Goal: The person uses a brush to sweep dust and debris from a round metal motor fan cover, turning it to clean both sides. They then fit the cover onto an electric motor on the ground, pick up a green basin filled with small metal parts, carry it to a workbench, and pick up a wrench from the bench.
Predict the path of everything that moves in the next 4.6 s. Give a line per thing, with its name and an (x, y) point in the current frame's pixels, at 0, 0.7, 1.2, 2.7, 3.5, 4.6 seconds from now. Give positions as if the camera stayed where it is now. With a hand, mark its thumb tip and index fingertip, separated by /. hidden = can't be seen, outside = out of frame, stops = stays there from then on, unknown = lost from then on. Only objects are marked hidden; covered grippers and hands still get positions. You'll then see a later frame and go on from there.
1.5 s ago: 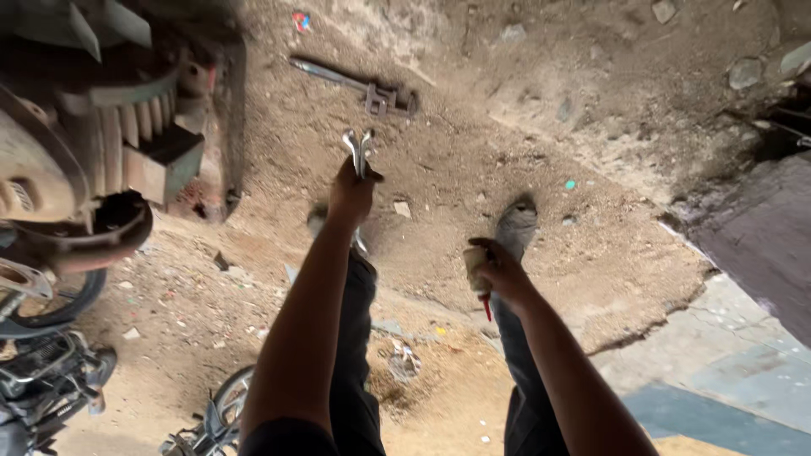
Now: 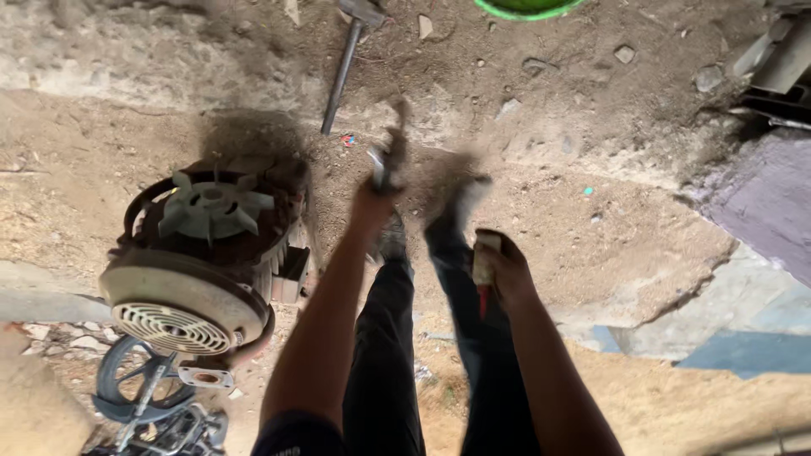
bunch of silver spanners: (378, 171) (309, 152) (316, 161) outside outside outside
rusty pipe wrench: (395, 146) (323, 118) (331, 123) outside outside hidden
metal-handled hammer: (346, 56) (348, 114) (349, 117) outside outside hidden
oil bottle with red nozzle: (485, 266) (553, 82) (545, 92) hidden outside outside
green basin of small metal parts: (527, 5) (543, 87) (557, 93) (351, 177) (589, 80) (435, 67)
left hand: (411, 181)/(394, 180) (350, 170)/(300, 142) (340, 177)/(311, 157) (195, 9)/(244, 10) outside (278, 44)/outside
right hand: (480, 245)/(476, 229) (566, 66)/(558, 89) (582, 87)/(571, 90) (447, 266)/(444, 254) (665, 178)/(671, 147) (558, 78)/(597, 45)

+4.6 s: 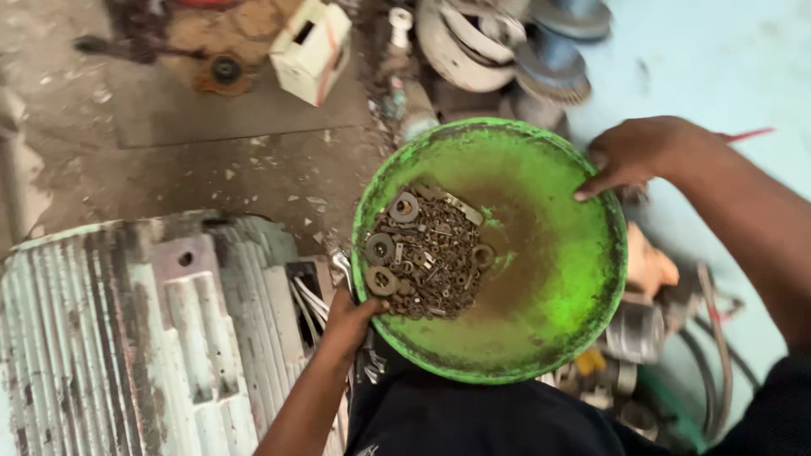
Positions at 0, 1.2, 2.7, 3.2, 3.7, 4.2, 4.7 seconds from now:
bunch of silver spanners: (348, 281) (336, 356) outside (268, 375) (356, 317) (349, 259) (337, 232)
metal-handled hammer: hidden hidden hidden hidden (394, 259) (375, 240) (371, 234)
oil bottle with red nozzle: (722, 139) hidden (671, 258) stops
green basin of small metal parts: (489, 250) (465, 340) (399, 361) (423, 338) (501, 346) (530, 369) (529, 367)
left hand: (378, 303)/(369, 273) (363, 387)/(360, 363) outside/(295, 449) (306, 404)/(298, 370) (379, 332)/(378, 312) (377, 260)/(368, 264) (355, 226)/(345, 234)
right hand: (587, 197)/(598, 158) (631, 369)/(627, 359) (529, 300)/(527, 279) (537, 379)/(519, 355) (589, 445)/(581, 409) outside/(618, 433) outside/(615, 431)

